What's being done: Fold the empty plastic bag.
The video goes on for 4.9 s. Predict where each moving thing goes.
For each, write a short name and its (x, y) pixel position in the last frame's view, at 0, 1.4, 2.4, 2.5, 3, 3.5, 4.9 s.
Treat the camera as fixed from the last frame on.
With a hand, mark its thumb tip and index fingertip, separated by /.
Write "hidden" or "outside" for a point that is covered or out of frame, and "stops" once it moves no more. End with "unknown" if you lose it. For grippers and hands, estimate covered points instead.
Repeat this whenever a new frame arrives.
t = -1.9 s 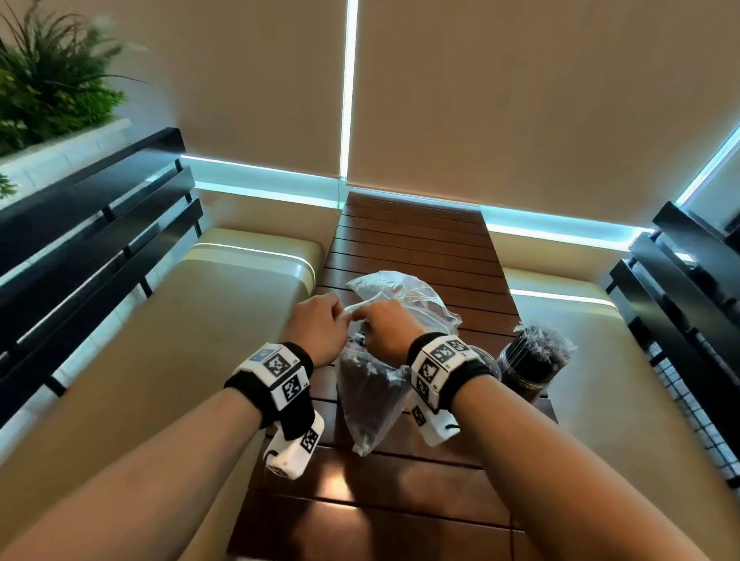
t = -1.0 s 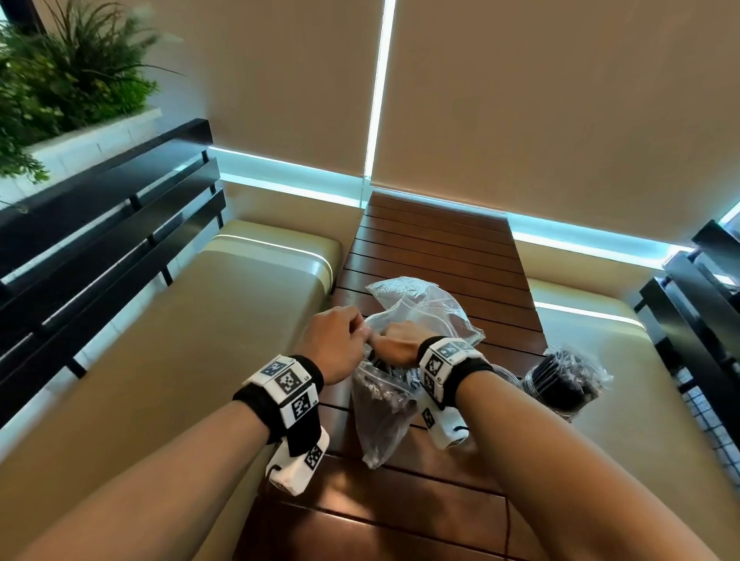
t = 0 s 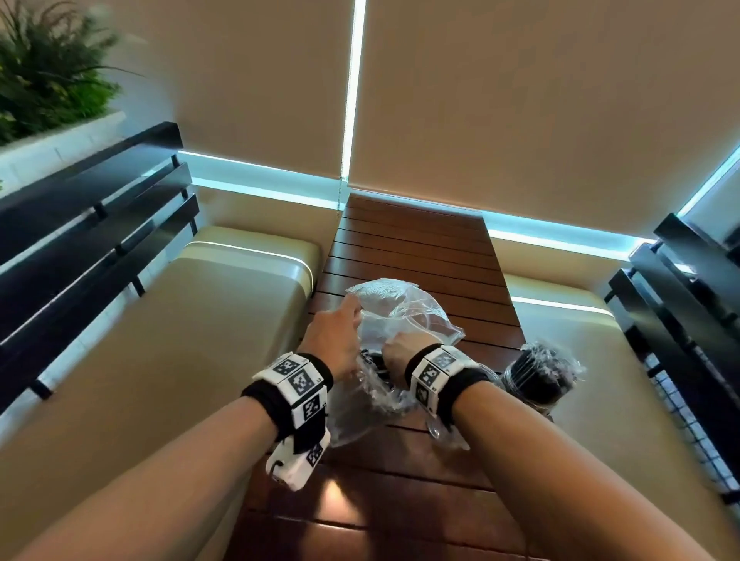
clear plastic bag of black straws: (363, 396) (372, 339) (410, 341) stops
bunch of wrapped black straws: hidden (474, 337) (443, 276) (452, 288) (474, 286) (515, 309) (466, 384)
left hand: (350, 322)/(355, 322) (394, 343)/(384, 337) (452, 293)/(440, 294) (458, 305)/(447, 298) (458, 297)/(474, 304) (470, 388)/(463, 340) (426, 378)/(429, 368)
right hand: (393, 360)/(397, 364) (500, 336)/(527, 345) (523, 233)/(508, 222) (539, 201)/(505, 209) (470, 248)/(480, 245) (511, 270)/(515, 291) (479, 353)/(484, 336)

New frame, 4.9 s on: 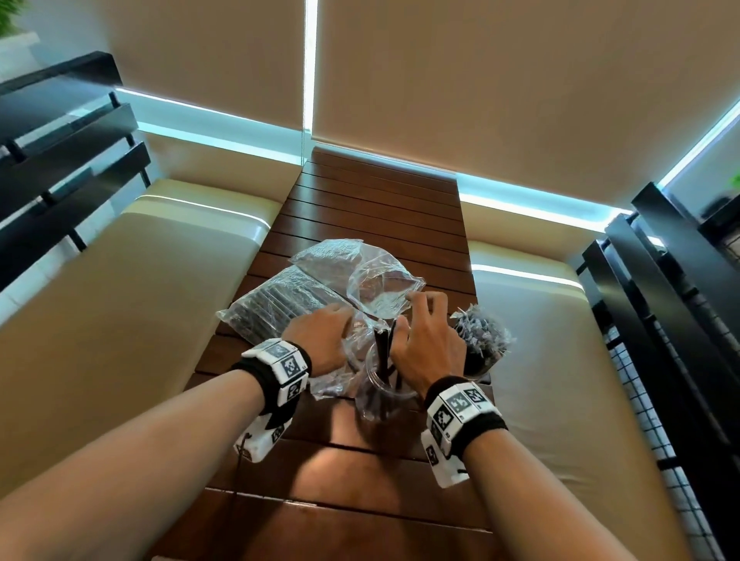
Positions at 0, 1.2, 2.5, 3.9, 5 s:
clear plastic bag of black straws: (283, 310) (253, 307) (255, 316) (286, 294) (293, 308)
bunch of wrapped black straws: hidden hidden hidden (386, 290) (339, 238)
left hand: (342, 345)/(346, 335) (252, 315)/(259, 304) (249, 315)/(253, 302) (308, 320)/(298, 317) (349, 256)/(338, 251)
right hand: (399, 320)/(407, 301) (296, 333)/(300, 318) (278, 333)/(282, 325) (412, 297)/(430, 310) (399, 121)/(375, 144)

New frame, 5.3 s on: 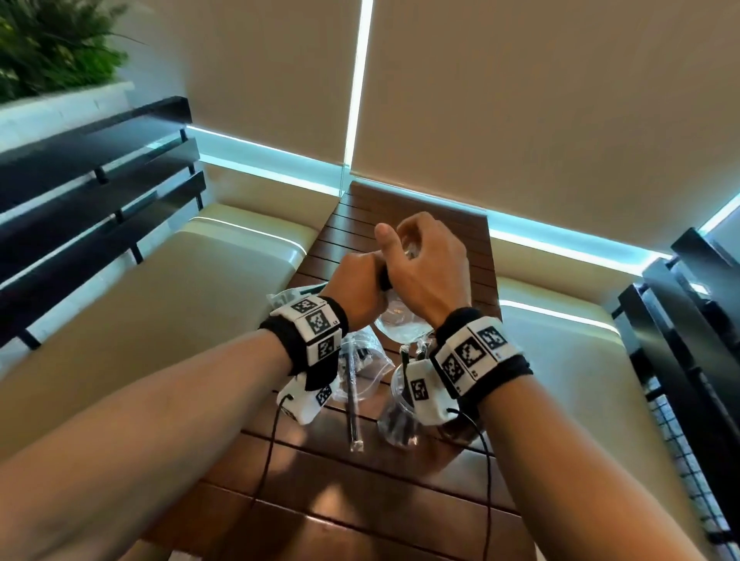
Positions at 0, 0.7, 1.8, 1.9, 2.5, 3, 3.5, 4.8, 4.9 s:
clear plastic bag of black straws: (353, 347) (353, 347) (353, 347) (353, 347) (326, 320) (312, 321) (303, 327) (322, 321) (320, 318)
bunch of wrapped black straws: (384, 278) (458, 300) (404, 389) (403, 391) (414, 373) stops
bunch of wrapped black straws: hidden hidden hidden hidden hidden hidden hidden (390, 312) (384, 284)
single wrapped black straw: (353, 399) (353, 399) (353, 399) (353, 399) (353, 414) (334, 359) hidden hidden hidden
left hand: (384, 276)/(384, 292) (437, 370)/(429, 328) (387, 374)/(394, 375) (392, 376)/(393, 373) (346, 378)/(357, 374) (311, 354)/(315, 359) (309, 369)/(318, 368) (323, 338)/(329, 343) (339, 340)/(347, 337)
right hand: (380, 226)/(393, 237) (466, 253)/(473, 277) (402, 336)/(404, 328) (407, 343)/(403, 336) (352, 388)/(347, 384) (343, 404)/(353, 370) (322, 367)/(324, 363) (413, 331)/(423, 330) (405, 312)/(422, 315)

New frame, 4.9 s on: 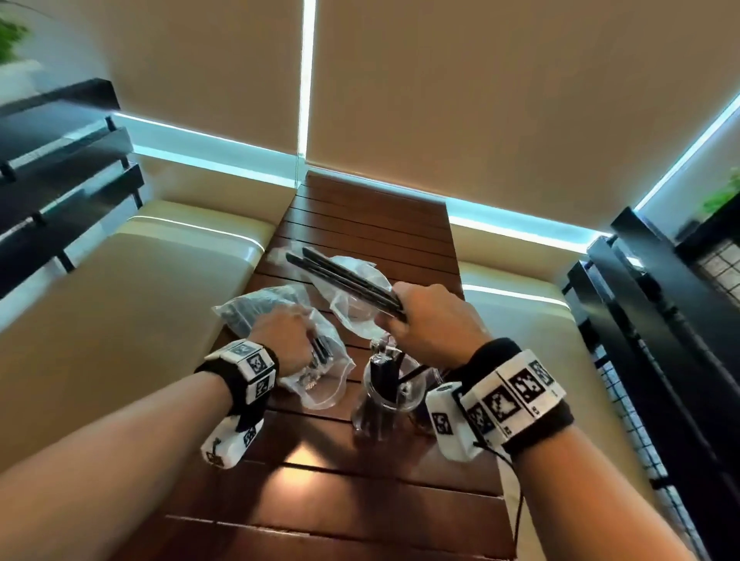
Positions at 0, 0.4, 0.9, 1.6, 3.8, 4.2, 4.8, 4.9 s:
clear plastic bag of black straws: (283, 324) (284, 327) (284, 327) (284, 327) (250, 332) (246, 337) (260, 341) (260, 338)
bunch of wrapped black straws: (350, 285) (325, 273) (395, 313) (387, 366) hidden hidden hidden hidden
left hand: (305, 344)/(314, 340) (352, 241)/(353, 262) (417, 303)/(414, 307) (409, 404)/(379, 307) (271, 354)/(278, 357) (263, 365)/(272, 368) (260, 354)/(268, 351) (254, 346)/(264, 351)
right hand: (374, 313)/(392, 314) (341, 330)/(355, 321) (388, 266)/(392, 239) (392, 339)/(397, 348) (262, 381)/(263, 371) (261, 393)/(264, 373) (275, 383)/(274, 373) (285, 378)/(291, 369)

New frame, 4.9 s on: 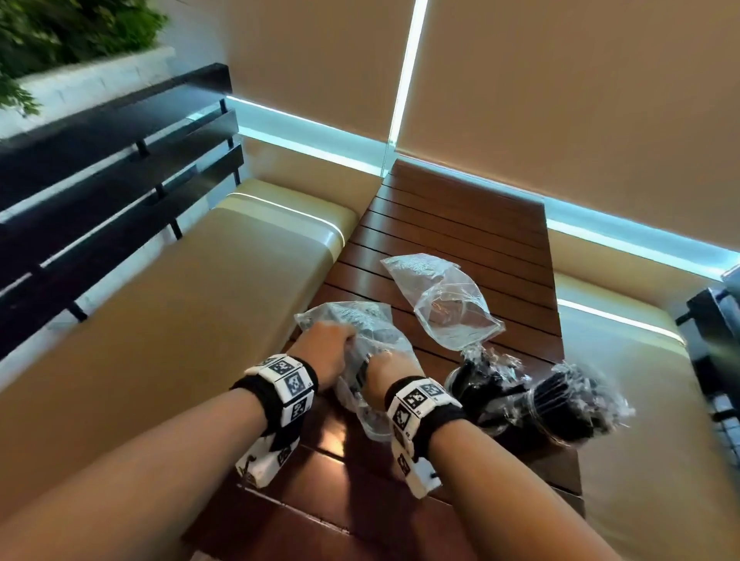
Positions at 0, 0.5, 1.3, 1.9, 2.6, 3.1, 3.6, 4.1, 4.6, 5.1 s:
clear plastic bag of black straws: (358, 345) (406, 355) (406, 355) (406, 355) (406, 355) (406, 355) (406, 355) (391, 349) (385, 365) (360, 365)
bunch of wrapped black straws: (365, 368) (462, 356) (531, 267) (601, 304) (553, 361) (501, 376) hidden hidden hidden hidden
left hand: (341, 343)/(351, 350) (421, 383)/(447, 316) (519, 304)/(536, 287) (487, 367)/(501, 322) (459, 389)/(449, 382) (454, 384)/(453, 388) (453, 380)/(446, 383) (391, 364)/(393, 341) (383, 333)/(392, 330) (358, 331)/(373, 331)
right hand: (366, 379)/(372, 370) (489, 348)/(486, 357) (487, 266)/(515, 245) (672, 236)/(636, 263) (563, 302)/(560, 340) (482, 347)/(543, 316) (464, 355)/(464, 337) (448, 347)/(453, 334) (383, 375)/(382, 366) (377, 372)/(381, 366)

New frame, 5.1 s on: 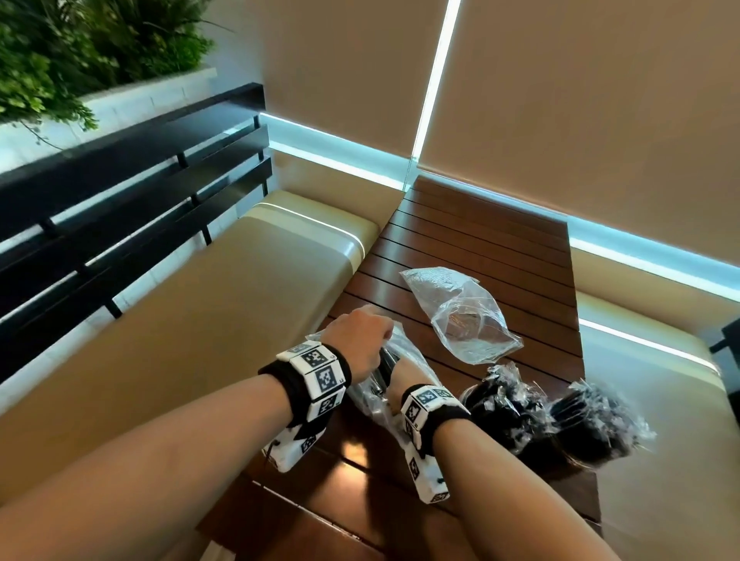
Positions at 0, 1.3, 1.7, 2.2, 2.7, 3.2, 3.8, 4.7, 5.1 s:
clear plastic bag of black straws: (376, 370) (404, 356) stops
bunch of wrapped black straws: (385, 365) (474, 263) (467, 257) (509, 292) (495, 323) (476, 332) (502, 379) (476, 412) hidden
left hand: (375, 338)/(389, 338) (521, 306)/(513, 302) (466, 286)/(455, 292) (522, 313)/(511, 315) (537, 327)/(505, 337) (502, 352)/(495, 347) (511, 393)/(520, 383) (496, 457)/(491, 395) (492, 441)/(491, 405)
right hand: (392, 380)/(396, 375) (481, 338)/(490, 286) (542, 262)/(540, 246) (561, 268)/(544, 249) (466, 413)/(517, 374) (481, 418)/(510, 371) (517, 359)/(534, 317) (478, 354)/(483, 337) (476, 370)/(489, 350)

